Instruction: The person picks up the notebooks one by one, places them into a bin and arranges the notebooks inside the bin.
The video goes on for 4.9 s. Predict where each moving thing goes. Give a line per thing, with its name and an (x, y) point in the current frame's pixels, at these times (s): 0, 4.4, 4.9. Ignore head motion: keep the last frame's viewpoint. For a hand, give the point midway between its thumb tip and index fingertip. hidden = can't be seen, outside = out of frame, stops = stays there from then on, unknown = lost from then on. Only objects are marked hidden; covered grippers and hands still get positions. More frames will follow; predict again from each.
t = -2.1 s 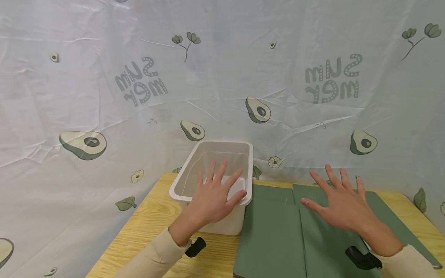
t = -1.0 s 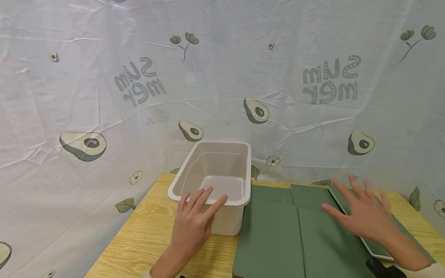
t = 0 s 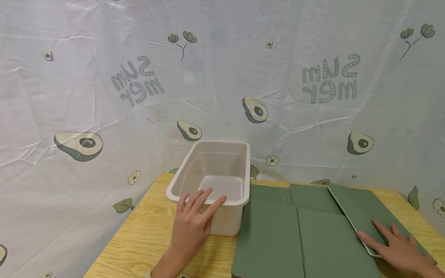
green notebook: (374, 220) hidden (344, 167)

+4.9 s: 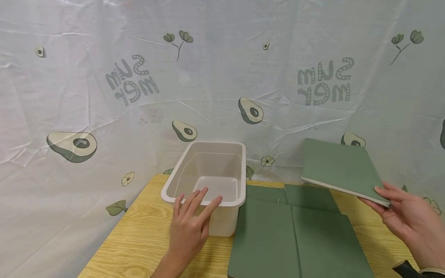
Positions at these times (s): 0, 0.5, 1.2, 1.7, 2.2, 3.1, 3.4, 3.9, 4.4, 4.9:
green notebook: (339, 168) (315, 158) (278, 153) (260, 154) (241, 159) (218, 167) (214, 169) (217, 175) (214, 181) (217, 188)
right hand: (380, 182) (350, 170) (305, 163) (283, 162) (261, 164) (226, 165) (222, 166) (220, 172) (216, 176) (215, 167)

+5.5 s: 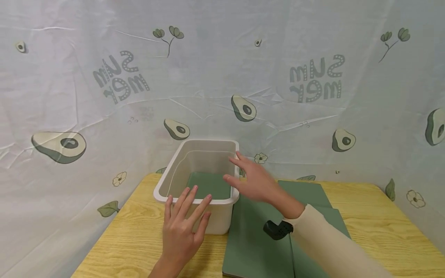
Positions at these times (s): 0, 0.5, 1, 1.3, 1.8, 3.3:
right hand: (223, 167) (245, 189) (272, 199) (294, 200) (316, 203) (309, 240)

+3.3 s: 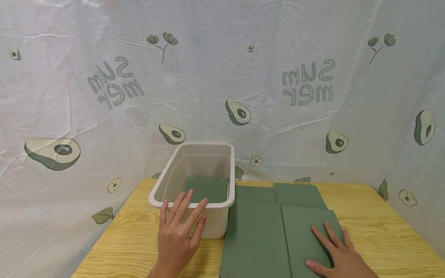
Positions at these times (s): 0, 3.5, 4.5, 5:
green notebook: (316, 243) (322, 227) (297, 193) (287, 178)
right hand: (305, 241) (339, 205) unknown

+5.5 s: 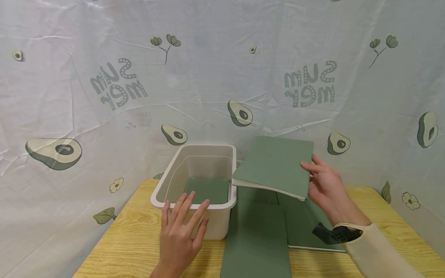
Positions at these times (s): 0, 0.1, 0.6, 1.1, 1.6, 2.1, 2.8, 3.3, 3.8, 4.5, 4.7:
green notebook: (276, 166) (273, 164) (259, 162) (242, 167) (227, 171) (210, 175) (210, 185) (206, 190) stops

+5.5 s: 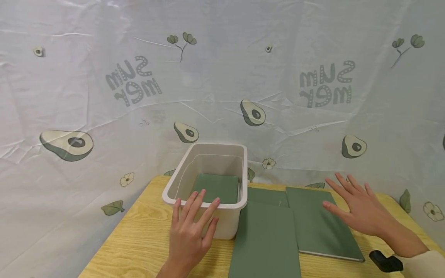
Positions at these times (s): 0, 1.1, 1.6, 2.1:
right hand: (318, 191) (312, 225) stops

